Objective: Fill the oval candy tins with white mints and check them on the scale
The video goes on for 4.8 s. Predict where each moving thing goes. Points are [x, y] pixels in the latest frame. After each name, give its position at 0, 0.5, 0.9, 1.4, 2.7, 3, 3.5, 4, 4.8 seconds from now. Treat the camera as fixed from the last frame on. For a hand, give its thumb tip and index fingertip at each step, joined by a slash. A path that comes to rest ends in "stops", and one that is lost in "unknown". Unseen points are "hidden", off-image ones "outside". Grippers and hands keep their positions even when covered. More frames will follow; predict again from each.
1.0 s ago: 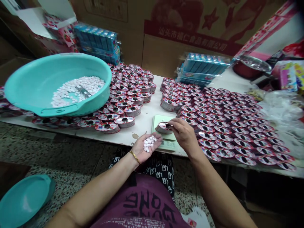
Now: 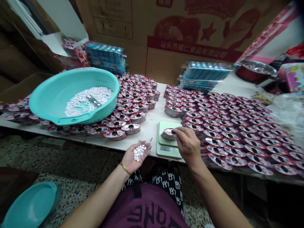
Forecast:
handful of white mints: [139, 152] [123, 149] [119, 148] [120, 150] [121, 151] [121, 149] [133, 164] [146, 173] [153, 161]
left hand: [141, 145]/[144, 142] [126, 142]/[129, 139] [120, 139]/[126, 137] [121, 142]/[126, 139] [123, 145]/[127, 141] [122, 143]/[126, 139] [136, 157]/[140, 153] [150, 165]/[154, 164] [154, 155]/[159, 153]
right hand: [175, 137]/[170, 131] [140, 127]/[135, 126] [139, 129]/[133, 130] [139, 130]/[135, 130] unknown

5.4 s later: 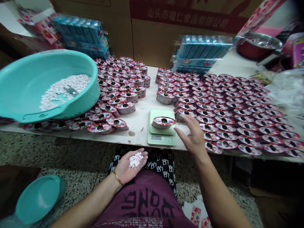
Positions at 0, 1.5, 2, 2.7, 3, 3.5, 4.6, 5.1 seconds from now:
handful of white mints: [136, 160] [135, 156] [139, 154] [142, 161] [143, 157] [141, 152] [143, 160] [144, 149]
oval pink candy tin: [212, 148] [194, 142] [162, 123] stops
left hand: [138, 153]/[143, 150] [138, 149]/[142, 146] [141, 145]/[145, 144] [146, 153]/[149, 153] [146, 149]/[150, 147] [144, 145]/[149, 142] [148, 151]/[152, 150] [147, 141]/[152, 140]
right hand: [178, 128]/[181, 116] [197, 146]/[194, 143] [149, 151]/[145, 142] [150, 163]/[146, 160] [155, 154]/[150, 151] [167, 122]/[160, 120] [149, 166]/[145, 163] [166, 129]/[161, 127]

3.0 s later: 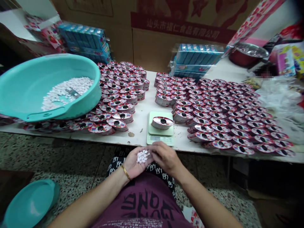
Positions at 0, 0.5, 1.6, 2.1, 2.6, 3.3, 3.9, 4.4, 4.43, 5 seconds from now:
handful of white mints: [143, 156] [141, 151] [142, 160] [144, 149] [141, 152] [141, 161] [137, 161] [122, 159] [121, 158] [119, 159]
oval pink candy tin: [162, 123] [162, 123] [162, 123] [162, 123] [162, 123] [162, 123] [162, 123] [148, 110] [146, 108] [135, 105]
left hand: [145, 149]/[150, 147] [143, 144]/[149, 141] [147, 151]/[152, 149] [146, 141]/[152, 139] [143, 146]/[147, 144] [145, 153]/[149, 151] [141, 152]/[142, 155] [124, 149]/[127, 152] stops
right hand: [154, 153]/[149, 150] [165, 122]/[159, 120] [149, 165]/[145, 162] [165, 128]/[160, 126] [171, 120]/[165, 119] [168, 123]/[163, 120] [173, 132]/[178, 118] [152, 115]/[150, 106] [150, 112]/[148, 104] [173, 114]/[172, 109]

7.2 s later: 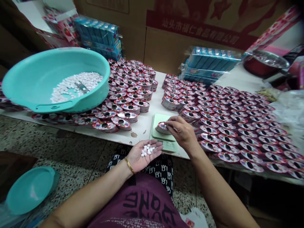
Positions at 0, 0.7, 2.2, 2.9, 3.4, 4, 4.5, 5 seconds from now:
handful of white mints: [147, 150] [139, 151] [145, 158] [129, 155] [121, 154] [133, 151] [136, 160] [138, 166]
oval pink candy tin: [165, 128] [165, 128] [165, 128] [166, 128] [138, 124] [135, 123] stops
oval pink candy tin: [210, 147] [210, 147] [210, 147] [210, 147] [210, 147] [208, 147] [186, 136] [166, 126]
left hand: [150, 142]/[156, 141] [141, 144]/[146, 142] [147, 148]/[151, 150] [132, 146]/[133, 149] [124, 145]/[125, 147] [135, 144]/[138, 143] [138, 152]/[141, 151] unknown
right hand: [169, 126]/[165, 124] [187, 130]/[178, 128] [167, 142]/[160, 134] [177, 130]/[170, 125] [142, 128]/[140, 118] [214, 156]/[217, 150] unknown

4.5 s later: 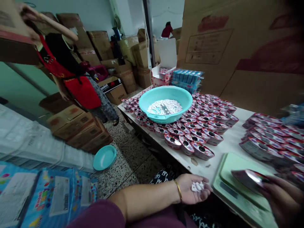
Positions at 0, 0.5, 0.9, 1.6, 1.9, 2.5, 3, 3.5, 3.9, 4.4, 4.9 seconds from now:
handful of white mints: [197, 186] [198, 194] [199, 201] hidden hidden [207, 199] hidden hidden hidden hidden hidden
oval pink candy tin: [297, 211] [249, 174] [249, 174] [249, 174] [249, 174] [249, 174] [276, 216] [220, 194] [210, 191] [246, 178] [251, 177]

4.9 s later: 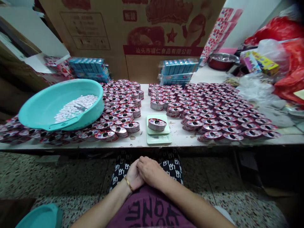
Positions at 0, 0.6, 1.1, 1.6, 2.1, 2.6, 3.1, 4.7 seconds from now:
handful of white mints: hidden hidden [139, 163] [126, 164] [129, 162] [139, 158] hidden hidden
oval pink candy tin: [157, 124] [157, 124] [156, 124] [141, 107] stops
oval pink candy tin: [157, 105] [157, 105] [157, 105] [157, 105] [155, 104] [158, 123] stops
left hand: [145, 158]/[147, 161] [146, 156]/[148, 160] [141, 153]/[142, 157] [128, 153]/[129, 158] [131, 152]/[132, 155] [138, 148]/[142, 148] [145, 154]/[151, 156] [144, 149]/[153, 151]
right hand: [141, 168]/[138, 171] [143, 169]/[142, 169] [156, 131]/[155, 118] [145, 107]/[141, 102] [158, 105]/[157, 105] [150, 142]/[145, 136] [149, 167]/[146, 166] [155, 155]/[151, 155]

